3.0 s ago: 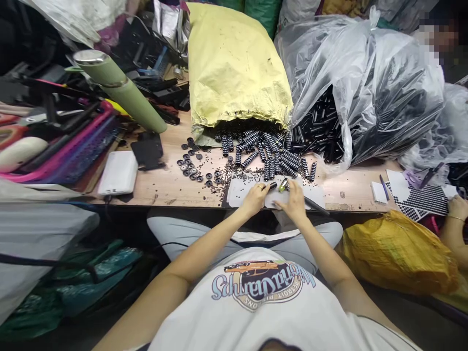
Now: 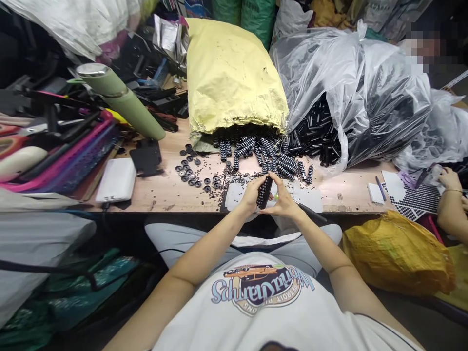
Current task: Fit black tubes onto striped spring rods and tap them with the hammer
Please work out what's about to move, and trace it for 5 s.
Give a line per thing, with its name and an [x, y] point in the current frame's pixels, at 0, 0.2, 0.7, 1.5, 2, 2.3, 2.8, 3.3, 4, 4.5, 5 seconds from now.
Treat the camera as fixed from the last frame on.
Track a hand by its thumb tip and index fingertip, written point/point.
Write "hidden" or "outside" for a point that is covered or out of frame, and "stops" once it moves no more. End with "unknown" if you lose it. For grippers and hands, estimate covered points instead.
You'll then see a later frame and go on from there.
small hammer with yellow-green head: [301, 207] [301, 207] [301, 207] [286, 197] [282, 194] [295, 202] stops
striped spring rod: [262, 193] [262, 196] [266, 193] [264, 193] [271, 205] hidden hidden hidden hidden hidden hidden
black tube: [267, 191] [267, 193] [269, 193] [270, 192] [276, 206] hidden hidden hidden hidden hidden hidden
striped spring rod: hidden hidden hidden hidden hidden hidden [261, 170] [262, 181] [260, 181] [257, 192] [259, 197]
black tube: hidden hidden hidden hidden hidden hidden [292, 166] [270, 179] [278, 187] [269, 191] [264, 195]
left hand: [266, 175]/[271, 177] [269, 176]/[272, 181] [270, 196]/[271, 184] [270, 205]/[270, 191] [269, 199]/[271, 192] [243, 153]/[239, 150] [268, 170]/[264, 168] [272, 185]/[266, 182] [263, 185]/[261, 186] [263, 179]/[266, 181] [264, 180]/[266, 180]
right hand: [259, 213]/[269, 173] [259, 211]/[268, 175] [264, 202]/[270, 183] [286, 204]/[285, 209] [289, 200]/[290, 206] [309, 174]/[309, 175] [289, 166]/[290, 164] [274, 180]/[273, 179] [273, 189]/[272, 184] [264, 206]/[270, 170] [257, 215]/[266, 177]

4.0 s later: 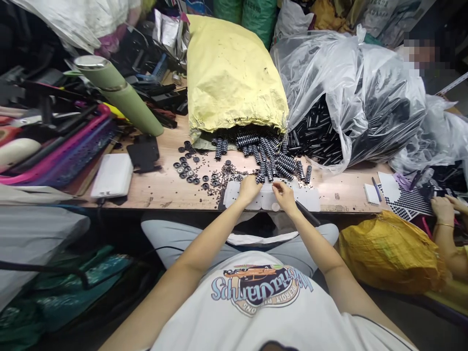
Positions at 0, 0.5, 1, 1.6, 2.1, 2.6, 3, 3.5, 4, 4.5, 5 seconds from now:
small hammer with yellow-green head: [296, 204] [296, 204] [296, 204] [296, 204] [293, 198] [287, 195] [265, 198] [299, 199] stops
striped spring rod: [258, 179] [256, 190] [258, 195] [260, 196] [260, 195] [261, 194] hidden hidden hidden hidden hidden
black tube: [276, 186] [268, 189] [263, 194] [264, 194] [267, 193] [268, 192] [266, 190] hidden hidden hidden hidden
striped spring rod: hidden hidden hidden hidden hidden hidden hidden hidden hidden [265, 182] [261, 193]
black tube: hidden hidden hidden hidden hidden hidden hidden hidden [279, 173] [275, 181] [266, 190]
left hand: [261, 183]/[260, 185] [262, 177]/[265, 179] [263, 178]/[265, 179] [265, 181]/[269, 184] [259, 198]/[267, 191] [268, 203]/[270, 191] [266, 199]/[269, 192] [265, 169]/[263, 162] unknown
right hand: [271, 188]/[270, 183] [262, 204]/[269, 169] [255, 213]/[265, 175] [257, 210]/[266, 179] [286, 200]/[291, 195] [284, 202]/[283, 208] [268, 204]/[270, 207] [307, 169]/[306, 166] [284, 163]/[277, 167] [277, 176]/[272, 180] [260, 207]/[265, 172]

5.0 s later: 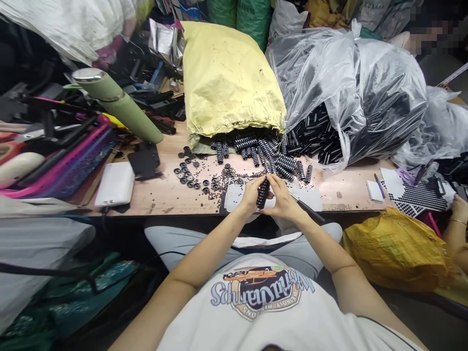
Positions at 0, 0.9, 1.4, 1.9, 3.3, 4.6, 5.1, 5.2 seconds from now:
small hammer with yellow-green head: [299, 204] [296, 199] [287, 200] [277, 196] [298, 202] [298, 202] [296, 201] [295, 198]
striped spring rod: hidden hidden hidden hidden [260, 187] [263, 197] [262, 193] [261, 192]
black tube: hidden hidden hidden hidden [274, 186] [268, 194] stops
left hand: [266, 177]/[270, 178] [260, 201]/[269, 193] [268, 202]/[271, 191] [270, 201]/[274, 198] [267, 172]/[272, 172] [270, 180]/[273, 186] [259, 196]/[267, 190] [259, 195]/[266, 190]
right hand: [261, 209]/[264, 173] [280, 203]/[286, 190] [288, 203]/[288, 209] [279, 200]/[281, 205] [267, 202]/[276, 165] [260, 211]/[270, 178] [290, 200]/[294, 196] [296, 200]/[297, 201]

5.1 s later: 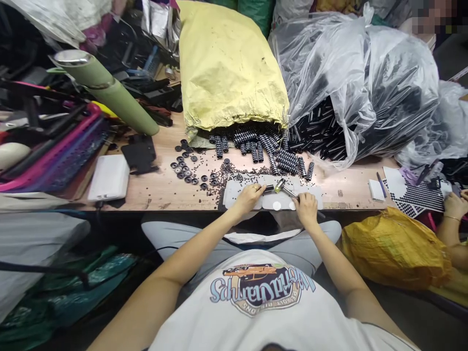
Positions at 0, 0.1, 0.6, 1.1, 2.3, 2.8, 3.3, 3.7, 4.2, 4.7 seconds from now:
small hammer with yellow-green head: [296, 198] [295, 195] [283, 195] [273, 193] [297, 200] stops
striped spring rod: [262, 189] [260, 188] [252, 192] [251, 186] hidden hidden hidden hidden hidden hidden
black tube: [268, 188] [267, 187] [254, 192] [253, 186] hidden hidden hidden hidden hidden hidden
striped spring rod: hidden hidden hidden hidden [223, 146] [257, 181] [259, 182] [253, 193] stops
black tube: hidden hidden hidden hidden hidden [265, 177] [263, 192] [270, 193] [259, 193] [258, 194]
left hand: [258, 192]/[267, 186] [258, 192]/[266, 186] [274, 206]/[274, 188] [273, 198]/[274, 180] [228, 155]/[226, 146] [274, 171]/[263, 174] [273, 186]/[264, 184] [261, 175]/[263, 173] [259, 176]/[262, 181] [260, 178]/[264, 184]
right hand: [290, 198]/[294, 193] [296, 197]/[297, 199] [276, 198]/[275, 200] [267, 194]/[268, 197] [314, 144]/[311, 141] [260, 189]/[265, 177] [257, 207]/[265, 170] [259, 212]/[274, 173] [252, 212]/[261, 174] [250, 211]/[258, 178]

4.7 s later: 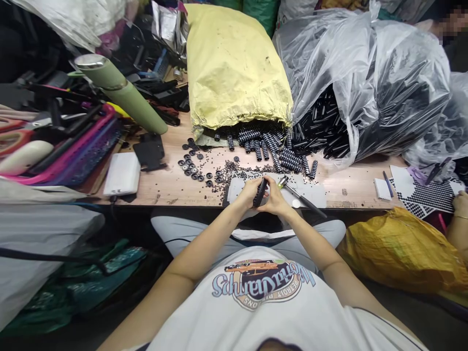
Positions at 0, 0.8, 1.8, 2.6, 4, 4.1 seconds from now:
small hammer with yellow-green head: [301, 198] [296, 194] [292, 194] [295, 199] stops
black tube: [262, 192] [269, 185] hidden hidden hidden hidden
left hand: [264, 176]/[268, 182] [261, 190]/[268, 184] [260, 147]/[259, 147] [273, 171]/[269, 171] [270, 170]/[268, 173] [272, 174]/[268, 178]
right hand: [254, 208]/[263, 176] [292, 194]/[291, 197] [293, 192]/[296, 195] [272, 167]/[272, 166] [277, 184]/[282, 173] [273, 189]/[283, 168]

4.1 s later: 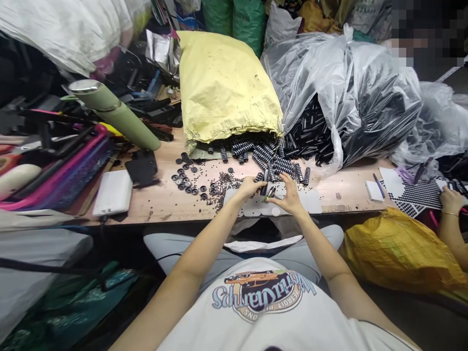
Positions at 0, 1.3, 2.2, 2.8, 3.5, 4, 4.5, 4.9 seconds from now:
small hammer with yellow-green head: [287, 205] [287, 205] [293, 195] [264, 205] [296, 207] stops
striped spring rod: [259, 180] [252, 202] [255, 193] [250, 198] hidden hidden hidden hidden
black tube: [265, 182] [256, 198] [263, 190] [252, 198] hidden hidden hidden hidden
striped spring rod: hidden hidden hidden hidden hidden [262, 182] [250, 192] [251, 191]
left hand: [266, 182]/[262, 186] [257, 183]/[261, 189] [254, 197]/[261, 191] [272, 205]/[268, 190] [269, 177]/[278, 176] [269, 182]/[268, 180] [259, 191]/[256, 193] [260, 191]/[256, 190]
right hand: [268, 197]/[276, 176] [250, 216]/[256, 182] [293, 198]/[292, 203] [266, 208]/[267, 212] [302, 186]/[302, 187] [305, 156]/[301, 156] unknown

